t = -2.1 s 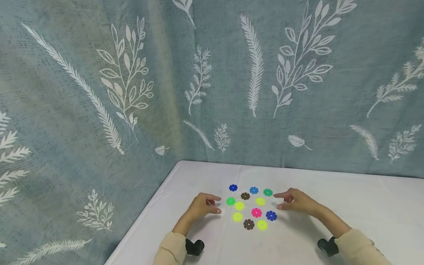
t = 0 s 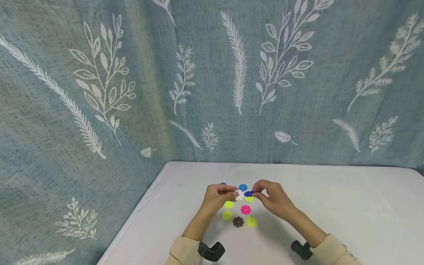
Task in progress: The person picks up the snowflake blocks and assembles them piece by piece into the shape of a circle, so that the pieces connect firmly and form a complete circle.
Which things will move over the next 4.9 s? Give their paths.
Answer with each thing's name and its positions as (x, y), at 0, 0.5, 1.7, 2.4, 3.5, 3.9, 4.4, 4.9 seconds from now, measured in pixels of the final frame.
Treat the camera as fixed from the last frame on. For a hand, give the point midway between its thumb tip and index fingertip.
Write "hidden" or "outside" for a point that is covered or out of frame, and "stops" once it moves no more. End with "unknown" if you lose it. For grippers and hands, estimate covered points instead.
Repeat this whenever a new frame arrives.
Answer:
dark blue snowflake block: (248, 194) (247, 197) (237, 195) (241, 193) (244, 198) (245, 201) (242, 204) (237, 205)
white snowflake block: (262, 199) (262, 199) (262, 199) (257, 192) (253, 200) (253, 203) (249, 203) (244, 203)
left hand: (228, 189) (230, 192) (225, 194) (229, 191) (232, 195) (233, 197) (238, 199) (234, 202)
right hand: (243, 193) (241, 194) (253, 194) (248, 189) (242, 195) (243, 197) (240, 197) (245, 184)

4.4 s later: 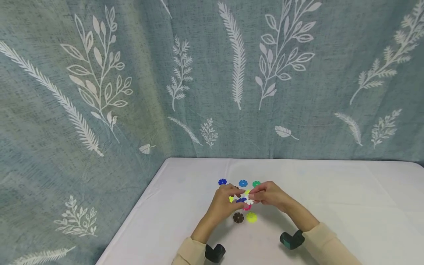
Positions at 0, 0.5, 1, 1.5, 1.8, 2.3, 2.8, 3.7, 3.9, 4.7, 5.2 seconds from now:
dark blue snowflake block: (241, 200) (237, 202) (233, 200) (233, 194) (235, 194) (236, 196) (236, 200) (229, 210) stops
white snowflake block: (248, 199) (243, 199) (239, 197) (240, 191) (242, 190) (244, 192) (244, 196) hidden hidden hidden hidden
green snowflake block: (256, 183) (256, 183) (256, 184) (254, 186) (253, 190) (251, 190) (249, 194) (238, 195) (238, 195) (240, 196) (242, 197)
yellow snowflake block: (252, 218) (252, 218) (252, 218) (252, 218) (252, 218) (252, 218) (252, 218) (252, 218) (252, 218) (254, 200) (252, 196)
left hand: (237, 196) (234, 198) (230, 196) (231, 190) (233, 190) (234, 192) (235, 196) (228, 194) (227, 195) (229, 195) (230, 197)
right hand: (240, 193) (245, 180) (248, 183) (247, 184) (245, 188) (242, 189) (240, 191) (244, 206) (243, 210) (243, 194) (242, 191)

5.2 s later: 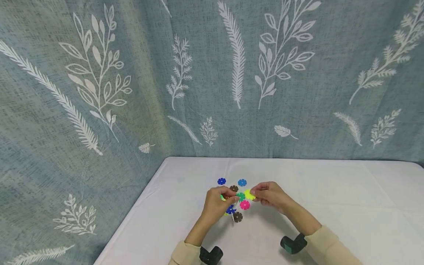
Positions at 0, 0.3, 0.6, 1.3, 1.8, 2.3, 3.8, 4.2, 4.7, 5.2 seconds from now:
white snowflake block: (233, 219) hidden hidden hidden hidden hidden (229, 229) (236, 246) (238, 247) (242, 244)
dark blue snowflake block: (231, 209) (231, 209) (231, 211) hidden hidden hidden (226, 219) (231, 235) (232, 237) (234, 235)
white snowflake block: hidden hidden hidden hidden hidden hidden (229, 211) (231, 224) (230, 227) (232, 225)
green snowflake block: (240, 197) (242, 198) (240, 196) (236, 200) (229, 200) (230, 200) (232, 204) (232, 215) stops
yellow snowflake block: (250, 195) (249, 195) (247, 195) (243, 197) (237, 197) (237, 196) hidden (238, 209) stops
right hand: (241, 190) (240, 191) (239, 191) (236, 193) (236, 198) (239, 200) (237, 193) (235, 195) (242, 188) (242, 191)

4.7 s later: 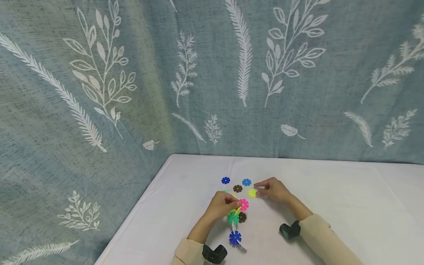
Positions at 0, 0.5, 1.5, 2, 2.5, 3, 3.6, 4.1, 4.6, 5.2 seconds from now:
white snowflake block: (242, 248) (245, 245) (257, 241) (251, 250) (236, 251) (237, 249) (240, 250) (237, 254) (249, 256) (245, 247)
dark blue snowflake block: (235, 238) (238, 236) (247, 237) (242, 243) (228, 243) (229, 242) (233, 244) (230, 246) (239, 253) (237, 248)
white snowflake block: (233, 227) (236, 226) (244, 226) (238, 234) (223, 235) (224, 234) (228, 235) (226, 236) (233, 247) (228, 245)
green snowflake block: (233, 218) (235, 217) (240, 217) (236, 225) (222, 225) (223, 225) (227, 226) (226, 227) (227, 237) (221, 239)
yellow snowflake block: (239, 211) (239, 209) (244, 209) (238, 216) hidden hidden (229, 217) (230, 219) (228, 227) (218, 230)
pink snowflake block: (243, 205) (244, 202) (248, 202) (241, 210) (228, 210) (228, 210) (232, 211) (233, 212) (229, 218) (216, 221)
yellow snowflake block: (252, 193) (254, 194) (254, 199) (245, 203) (232, 201) (233, 201) (237, 202) (240, 205) (233, 211) (219, 212)
brown snowflake block: (242, 217) (242, 217) (242, 217) (242, 217) (242, 217) (243, 213) (245, 200) (246, 202) (240, 207) (225, 205)
left hand: (231, 202) (231, 200) (234, 200) (232, 199) (223, 202) (223, 201) (226, 202) (229, 203) (227, 203) (212, 202)
right hand: (246, 187) (247, 190) (246, 195) (237, 200) (234, 208) (235, 207) (237, 196) (237, 197) (231, 200) (224, 203)

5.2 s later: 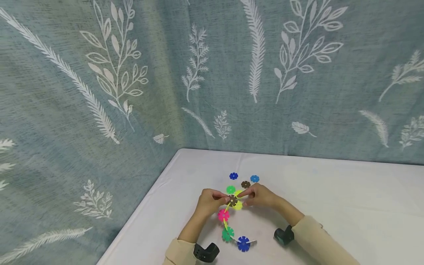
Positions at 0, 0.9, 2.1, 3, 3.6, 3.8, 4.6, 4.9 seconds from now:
white snowflake block: (252, 243) (259, 242) (271, 243) (256, 235) (258, 234) (262, 236) (269, 242) (269, 241)
dark blue snowflake block: (244, 244) (249, 242) (262, 242) (249, 237) (251, 236) (254, 238) (261, 244) (262, 243)
white snowflake block: (235, 240) (241, 237) (254, 238) (240, 235) (242, 234) (246, 235) (252, 241) (252, 242)
green snowflake block: (228, 234) (234, 231) (246, 233) (232, 232) (234, 231) (238, 232) (244, 238) (244, 238)
yellow snowflake block: (225, 225) (232, 221) (242, 224) (227, 224) (229, 223) (232, 223) (238, 229) (238, 230)
pink snowflake block: (223, 216) (230, 211) (238, 215) (223, 217) (226, 216) (229, 215) (234, 221) (232, 222)
yellow snowflake block: (227, 208) (234, 204) (240, 206) (223, 209) (226, 208) (230, 207) (234, 212) (234, 213)
brown snowflake block: (233, 200) (241, 197) (244, 198) (226, 203) (229, 201) (233, 200) (237, 205) (234, 204)
yellow snowflake block: (238, 205) (249, 198) (248, 195) (230, 194) (233, 193) (238, 193) (242, 200) (240, 198)
yellow snowflake block: (239, 194) (239, 194) (239, 194) (239, 194) (243, 193) (247, 189) (249, 194) (246, 195)
left hand: (220, 197) (227, 193) (231, 195) (221, 193) (223, 192) (227, 192) (232, 195) (233, 188)
right hand: (231, 199) (242, 194) (240, 192) (230, 191) (235, 188) (238, 184) (238, 187) (237, 187)

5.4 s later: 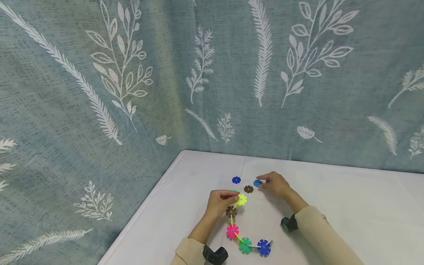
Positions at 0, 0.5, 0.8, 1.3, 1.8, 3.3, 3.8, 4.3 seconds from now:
white snowflake block: (270, 244) (270, 243) (273, 245) (275, 243) (274, 246) (276, 236) (272, 236) (270, 230)
dark blue snowflake block: (264, 247) (263, 247) (266, 248) (269, 246) (267, 249) (269, 244) (268, 241) (266, 236)
light blue snowflake block: (258, 183) (259, 185) (261, 191) (256, 197) (254, 199) (249, 197) (245, 198) (240, 197)
right hand: (248, 180) (250, 183) (253, 187) (249, 195) (246, 196) (241, 196) (239, 189) (241, 186)

